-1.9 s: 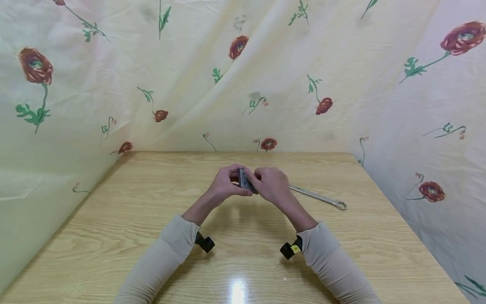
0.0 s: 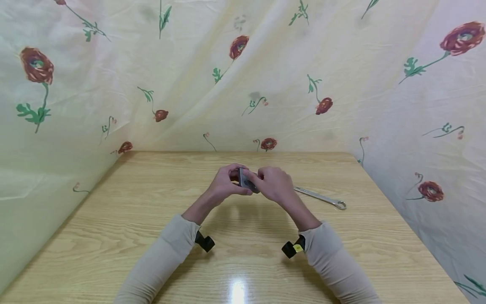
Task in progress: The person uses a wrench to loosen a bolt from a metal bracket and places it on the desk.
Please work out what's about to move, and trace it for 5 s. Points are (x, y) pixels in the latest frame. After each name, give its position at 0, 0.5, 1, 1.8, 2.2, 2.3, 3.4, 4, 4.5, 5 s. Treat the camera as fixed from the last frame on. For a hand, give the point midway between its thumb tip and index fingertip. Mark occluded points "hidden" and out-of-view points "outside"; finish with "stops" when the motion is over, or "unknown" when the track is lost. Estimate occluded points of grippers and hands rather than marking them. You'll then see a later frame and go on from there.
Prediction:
right hand: (260, 180) (260, 181) (258, 181) (259, 181) (262, 169) (263, 172) (258, 181) (259, 182) (261, 182) (261, 179)

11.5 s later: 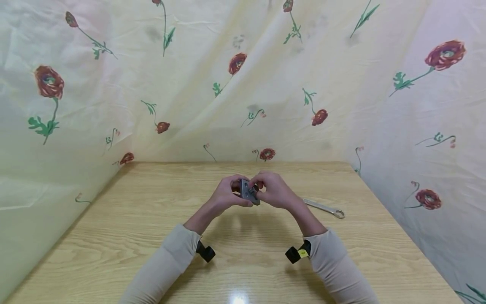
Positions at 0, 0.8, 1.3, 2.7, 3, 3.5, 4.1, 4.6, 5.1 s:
right hand: (259, 191) (261, 190) (259, 190) (259, 189) (264, 182) (261, 190) (259, 189) (259, 191) (262, 186)

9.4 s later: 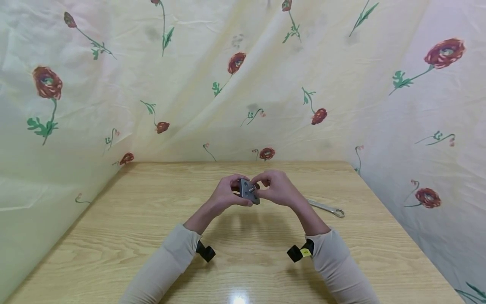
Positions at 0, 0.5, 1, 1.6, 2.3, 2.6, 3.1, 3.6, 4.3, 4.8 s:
right hand: (260, 189) (260, 190) (264, 184) (263, 190) (261, 189) (261, 189) (265, 188) (266, 178) (265, 187) (263, 189)

